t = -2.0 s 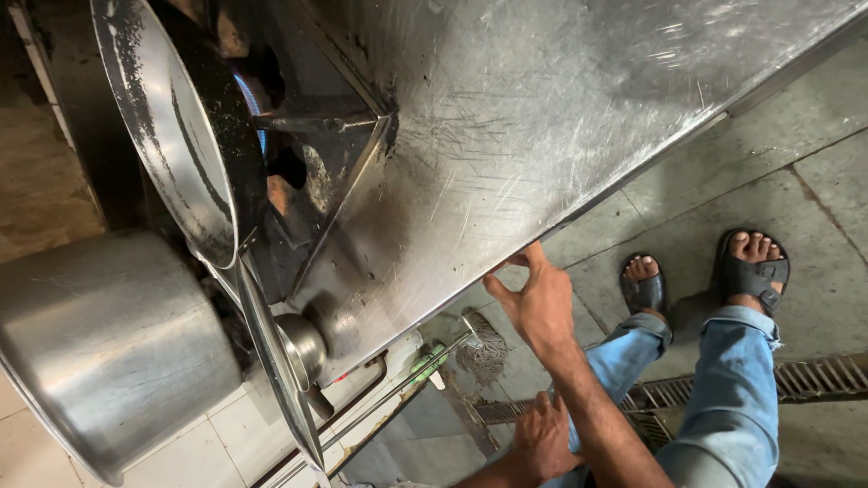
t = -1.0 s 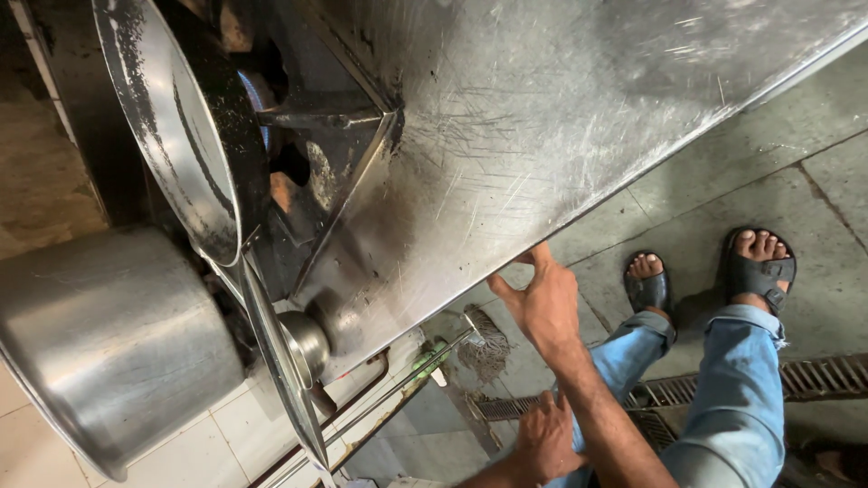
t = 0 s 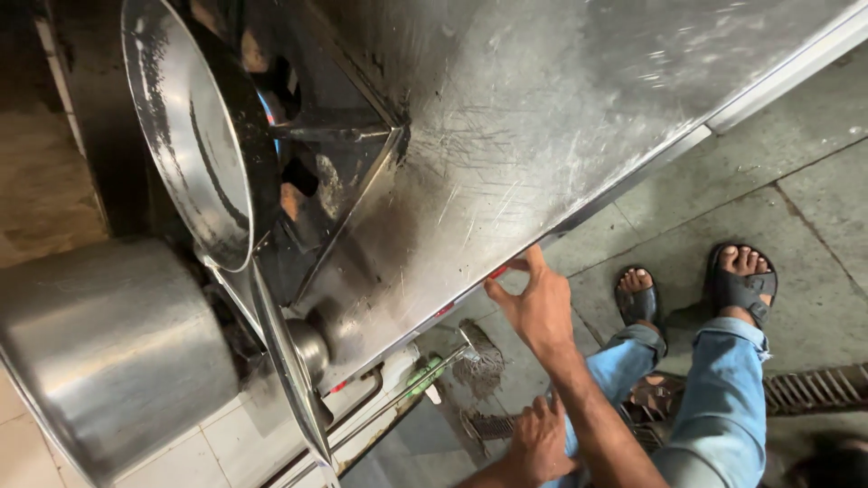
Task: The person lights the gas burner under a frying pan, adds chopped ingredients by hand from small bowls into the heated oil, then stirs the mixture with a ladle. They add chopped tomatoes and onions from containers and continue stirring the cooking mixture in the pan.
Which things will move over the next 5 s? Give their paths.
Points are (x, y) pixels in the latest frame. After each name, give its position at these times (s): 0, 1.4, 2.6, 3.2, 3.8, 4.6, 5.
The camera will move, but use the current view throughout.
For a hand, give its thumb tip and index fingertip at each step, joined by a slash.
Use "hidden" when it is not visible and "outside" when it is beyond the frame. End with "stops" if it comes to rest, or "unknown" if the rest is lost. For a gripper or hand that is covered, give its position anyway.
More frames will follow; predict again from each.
steel frying pan: (197, 133) (197, 133) (197, 133) (197, 133) (197, 133) (184, 206) (167, 227)
left hand: (577, 463)/(551, 389) (570, 446)/(550, 381) (575, 441)/(553, 367) (575, 411)/(571, 397) (408, 429)/(415, 414) (323, 396)/(341, 384) (325, 353)/(345, 359)
right hand: (488, 283)/(510, 247) (496, 284)/(525, 239) (494, 291)/(520, 251) (735, 396)/(771, 360) (419, 348)/(432, 313) (302, 331)/(336, 326) (271, 359)/(316, 337)

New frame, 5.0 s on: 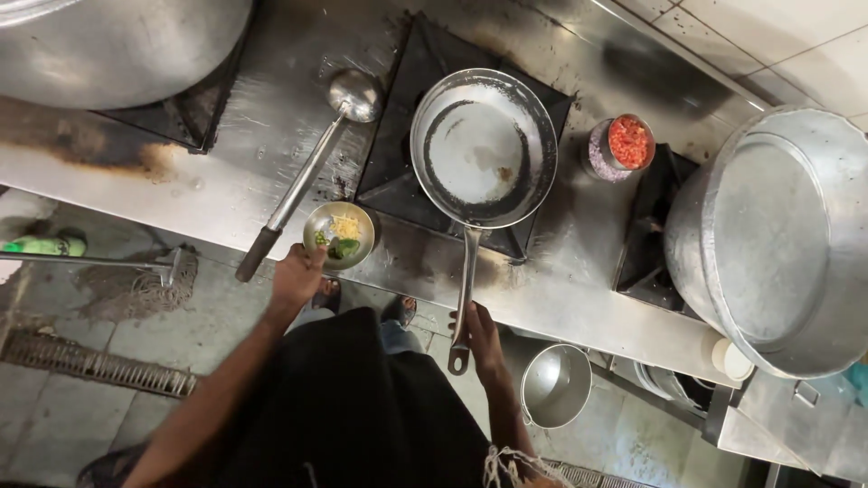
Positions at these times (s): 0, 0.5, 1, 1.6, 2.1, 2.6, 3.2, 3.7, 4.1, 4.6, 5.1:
left hand: (326, 246)/(310, 255) (310, 245)/(298, 255) (305, 311)/(303, 321) (332, 293)/(327, 299) (351, 267)/(339, 273) (316, 307)/(311, 305) (328, 372)/(319, 363) (376, 419)/(374, 416) (397, 310)/(379, 301) (410, 262)/(401, 252) (407, 264)/(403, 260)
right hand: (474, 308)/(461, 303) (476, 325)/(468, 312) (478, 368)/(473, 366) (462, 410)/(463, 407) (430, 374)/(431, 359) (446, 368)/(456, 365) (496, 405)/(501, 400) (503, 397)/(504, 388) (440, 402)/(447, 386) (416, 419)/(409, 408) (417, 420)/(416, 410)

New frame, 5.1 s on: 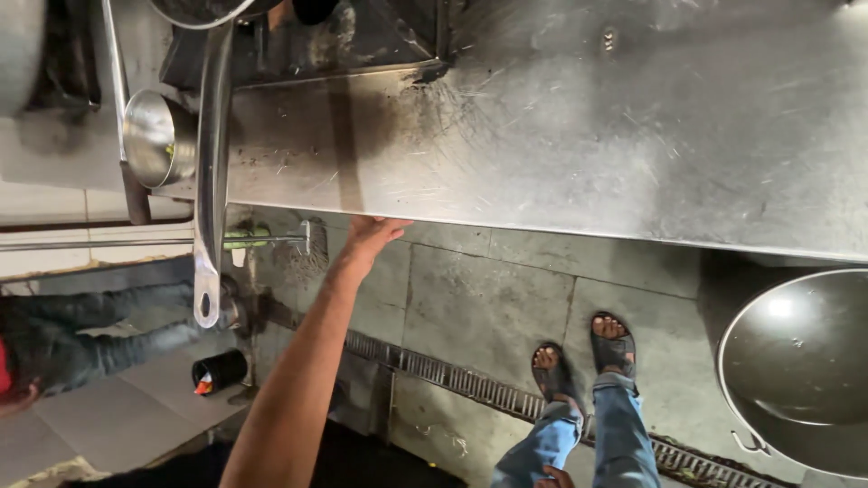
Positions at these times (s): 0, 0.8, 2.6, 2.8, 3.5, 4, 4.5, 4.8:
bunch of green leaves: outside outside outside outside outside (50, 100) (73, 113) (73, 113)
left hand: (402, 214)/(397, 210) (395, 226)/(394, 214) (320, 397)/(330, 397) (226, 319)/(248, 313) (187, 147)/(209, 159) (169, 154)/(191, 156) (161, 148)/(187, 156) (168, 153)/(196, 163)

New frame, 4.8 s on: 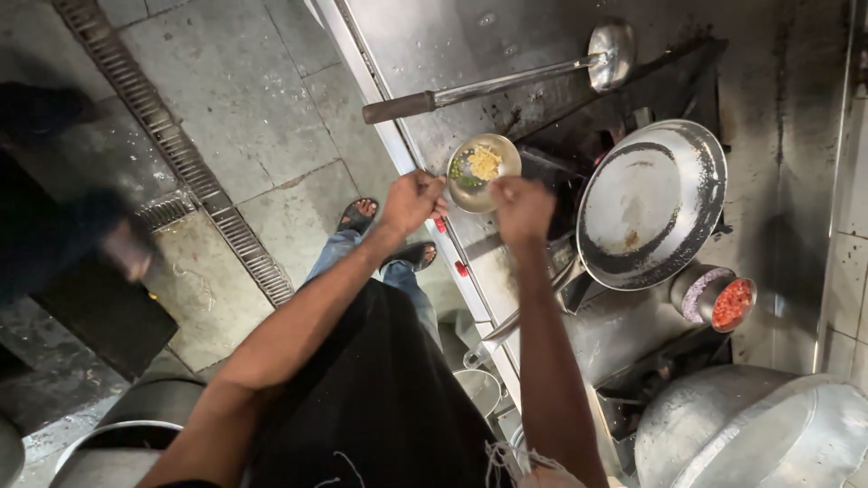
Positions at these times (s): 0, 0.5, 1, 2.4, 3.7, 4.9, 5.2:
long steel ladle with dark grip: (499, 83) (499, 83) (499, 83) (499, 83) (499, 83) (506, 92) (599, 167)
bunch of green leaves: (471, 183) (506, 219) (538, 251) hidden (636, 245) stops
left hand: (442, 179)/(440, 190) (445, 187)/(448, 190) (379, 213)/(370, 223) (363, 269)/(367, 271) (306, 279)/(305, 274) (417, 139)/(410, 127) (470, 263)/(483, 219)
right hand: (491, 186)/(497, 182) (469, 184)/(468, 185) (535, 250)/(535, 247) (508, 193)/(506, 189) (696, 245)/(692, 240) (444, 204)/(466, 179) (484, 217)/(509, 207)

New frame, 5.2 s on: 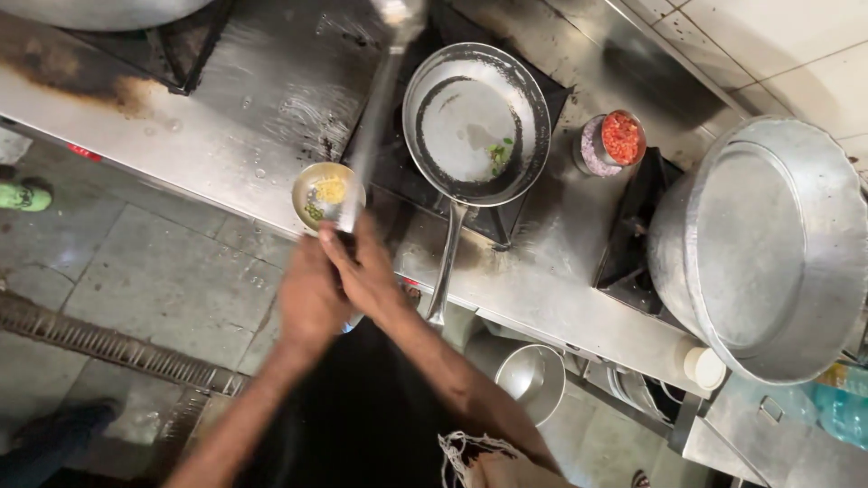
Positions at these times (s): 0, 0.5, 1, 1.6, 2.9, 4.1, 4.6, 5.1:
long steel ladle with dark grip: (370, 136) (568, 228) (561, 230) (572, 244) (558, 222) (565, 230) (549, 238) (545, 244)
steel frying pan: (476, 125) (476, 125) (505, 128) (510, 135) (504, 138) stops
left hand: (355, 276)/(334, 235) (445, 308)/(428, 275) (447, 296)/(439, 276) (442, 298)/(436, 278) (433, 292)/(430, 277) stops
right hand: (335, 233)/(354, 208) (556, 291)/(573, 257) (561, 286)/(568, 252) (569, 297)/(576, 262) (557, 281)/(568, 247) (570, 285)/(578, 252) (556, 300)/(563, 266) (548, 307)/(557, 271)

